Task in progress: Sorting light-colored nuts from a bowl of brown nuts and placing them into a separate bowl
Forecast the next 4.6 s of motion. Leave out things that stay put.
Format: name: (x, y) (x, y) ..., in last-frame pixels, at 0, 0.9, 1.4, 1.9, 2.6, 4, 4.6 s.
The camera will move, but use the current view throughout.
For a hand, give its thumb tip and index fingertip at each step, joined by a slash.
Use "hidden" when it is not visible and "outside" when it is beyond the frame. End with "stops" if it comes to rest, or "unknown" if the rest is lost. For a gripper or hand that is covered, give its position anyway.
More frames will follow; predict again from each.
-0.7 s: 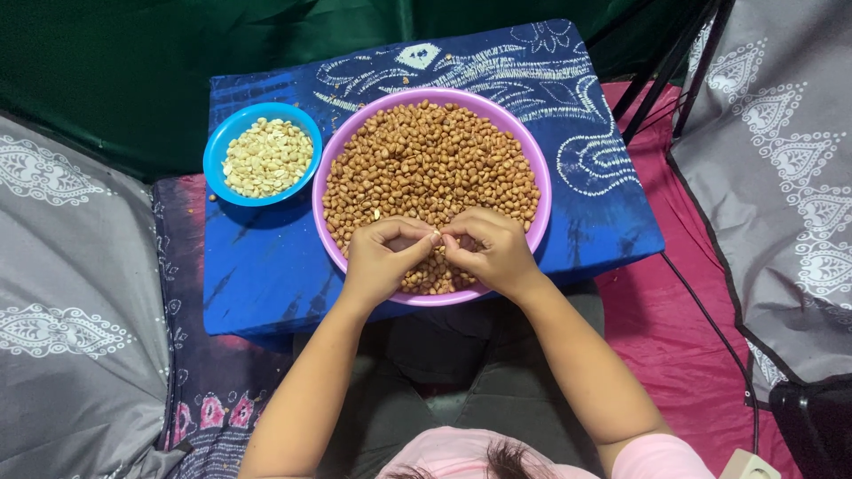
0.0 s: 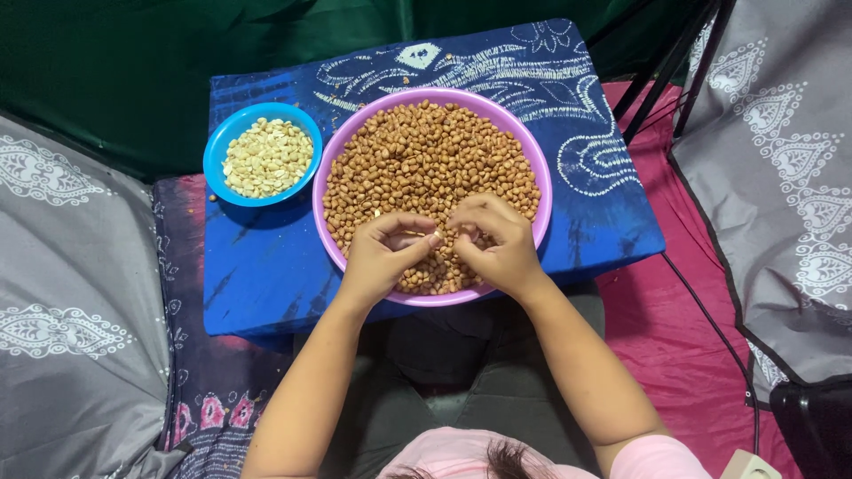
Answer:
right hand: (460, 226)/(448, 226) (447, 232)/(450, 235) (443, 237)/(443, 238) (444, 236)/(446, 241) (455, 227)/(449, 231) (441, 236)/(441, 233) (443, 236)/(449, 239)

